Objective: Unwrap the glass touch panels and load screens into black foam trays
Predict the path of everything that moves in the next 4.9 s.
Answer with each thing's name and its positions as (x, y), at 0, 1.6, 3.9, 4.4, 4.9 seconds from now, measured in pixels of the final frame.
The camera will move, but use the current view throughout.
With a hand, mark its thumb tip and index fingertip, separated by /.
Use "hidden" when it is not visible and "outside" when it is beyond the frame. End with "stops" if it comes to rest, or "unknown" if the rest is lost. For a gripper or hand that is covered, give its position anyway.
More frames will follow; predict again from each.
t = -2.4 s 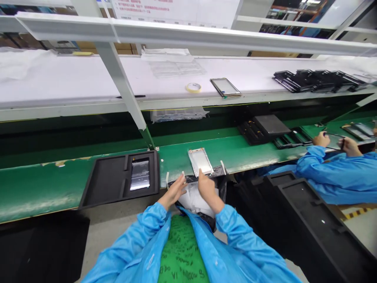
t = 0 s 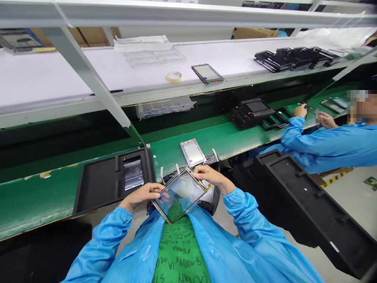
gold-edged glass touch panel: (180, 195) (167, 188) (209, 118) (211, 69) (209, 71)
left hand: (162, 199)/(169, 194) (160, 184)/(162, 185) (167, 174)/(173, 174) unknown
right hand: (194, 175)/(197, 177) (183, 190)/(185, 193) (222, 125)/(225, 116) (221, 67)/(224, 63) (219, 83)/(220, 78)

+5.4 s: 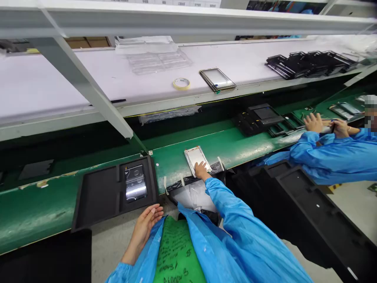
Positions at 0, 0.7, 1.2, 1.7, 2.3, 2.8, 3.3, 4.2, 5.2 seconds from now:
gold-edged glass touch panel: (197, 160) (194, 162) (173, 185) (162, 183) (159, 185) (160, 190) (157, 205) (157, 212) hidden
clear protective film: hidden (194, 162) (172, 186) (160, 185) (156, 186) (156, 191) (210, 175) (169, 228) (209, 199)
left hand: (156, 208)/(159, 205) (157, 206)/(161, 202) (162, 183)/(176, 183) unknown
right hand: (197, 173)/(197, 163) (202, 168)/(202, 161) (164, 213)/(165, 198) (155, 208)/(157, 206) (154, 203)/(153, 206) (149, 216)/(150, 217) (220, 171)/(224, 171) (176, 232)/(172, 226) (214, 201)/(212, 201)

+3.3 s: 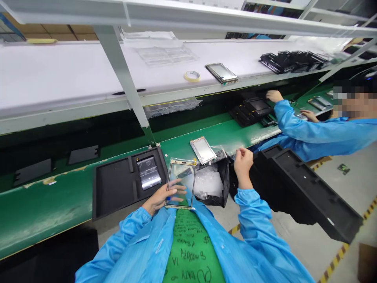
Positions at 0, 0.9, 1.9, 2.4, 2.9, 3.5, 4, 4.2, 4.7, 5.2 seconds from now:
gold-edged glass touch panel: (181, 184) (180, 191) hidden (222, 71) stops
black LCD screen with silver back: (83, 155) (83, 155) (83, 155) (83, 155) (83, 155) (83, 155) (89, 135) (91, 127) (97, 130) (121, 141)
black LCD screen with silver back: (32, 171) (32, 171) (32, 171) (32, 171) (32, 171) (32, 171) (109, 150) (112, 149) (115, 146) (109, 159)
clear protective film: (225, 154) (194, 201) (217, 183) hidden hidden hidden hidden hidden hidden hidden
left hand: (177, 190)/(181, 181) (183, 189)/(182, 189) unknown
right hand: (235, 149)/(236, 150) (201, 204)/(196, 200) (222, 184)/(219, 184) unknown

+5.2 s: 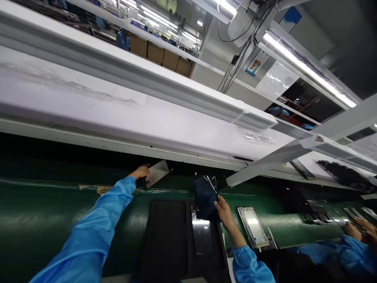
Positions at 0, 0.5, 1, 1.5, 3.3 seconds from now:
black LCD screen with silver back: (206, 197) (210, 237) (212, 242) (205, 238) (205, 238)
black LCD screen with silver back: (170, 202) (191, 266) outside (185, 280) (182, 254)
right hand: (215, 201)/(212, 196) (215, 243)/(208, 239) (229, 234)/(221, 228) (189, 265)/(192, 241) (271, 254)/(261, 241)

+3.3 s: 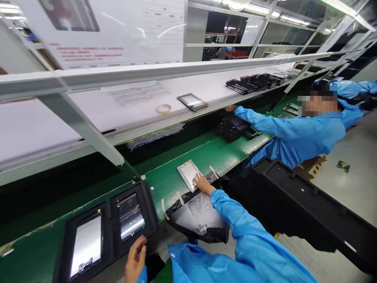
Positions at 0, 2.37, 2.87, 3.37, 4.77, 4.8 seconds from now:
left hand: (143, 247)/(143, 241) (159, 267)/(160, 256) (164, 263)/(165, 252) (165, 260)/(167, 252) (185, 186)/(183, 187) (184, 186)/(183, 187)

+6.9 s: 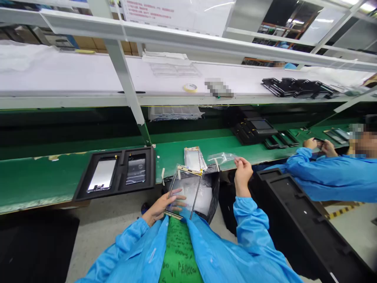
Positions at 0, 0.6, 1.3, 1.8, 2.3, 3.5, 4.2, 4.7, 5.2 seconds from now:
gold-edged glass touch panel: (184, 193) (181, 201) (137, 190) (156, 191) (174, 192) (221, 89) stops
gold-edged glass touch panel: (193, 158) (193, 158) (193, 158) (193, 158) (193, 158) (193, 158) (193, 158) (193, 157) (179, 167)
clear protective film: (222, 158) (194, 193) (200, 189) hidden hidden hidden hidden hidden hidden
left hand: (176, 196)/(181, 190) (172, 202)/(176, 200) (142, 193)/(143, 194) unknown
right hand: (236, 159)/(236, 159) (192, 187)/(192, 186) (205, 187)/(204, 191) unknown

